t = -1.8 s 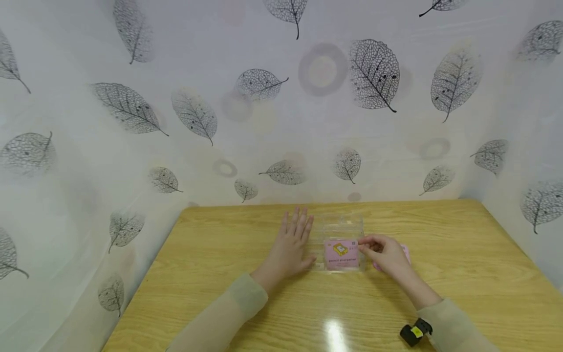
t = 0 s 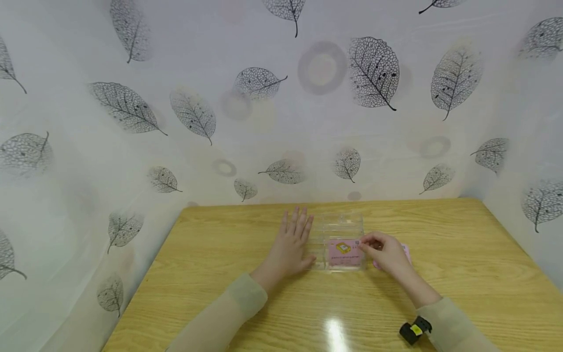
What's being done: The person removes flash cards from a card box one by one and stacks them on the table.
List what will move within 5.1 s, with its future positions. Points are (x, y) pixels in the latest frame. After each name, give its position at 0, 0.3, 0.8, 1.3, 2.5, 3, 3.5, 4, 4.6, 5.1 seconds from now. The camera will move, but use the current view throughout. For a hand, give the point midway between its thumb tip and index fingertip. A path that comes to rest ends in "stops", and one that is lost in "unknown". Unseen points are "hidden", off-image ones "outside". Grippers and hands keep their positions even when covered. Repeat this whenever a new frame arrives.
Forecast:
pink flash card with yellow picture: (344, 252) (346, 251) (348, 247) (350, 244) (363, 242) (369, 243) (373, 244) (378, 246) (384, 245) (388, 247)
right hand: (359, 246) (360, 244) (363, 241) (367, 238) (379, 237) (385, 237) (391, 239) (395, 240) (401, 240) (407, 241)

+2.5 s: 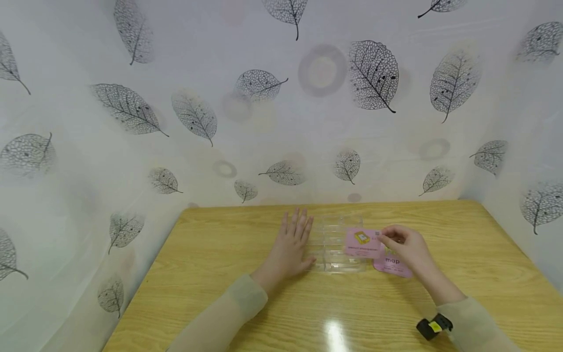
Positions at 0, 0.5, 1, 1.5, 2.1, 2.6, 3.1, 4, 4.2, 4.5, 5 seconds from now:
pink flash card with yellow picture: (363, 243) (369, 244) (373, 245) (378, 247) (384, 246) (388, 248) (392, 251) stops
right hand: (379, 238) (384, 238) (390, 240) (395, 241) (401, 241) (406, 242) (409, 246) (413, 247) (411, 247) (410, 246) (408, 243)

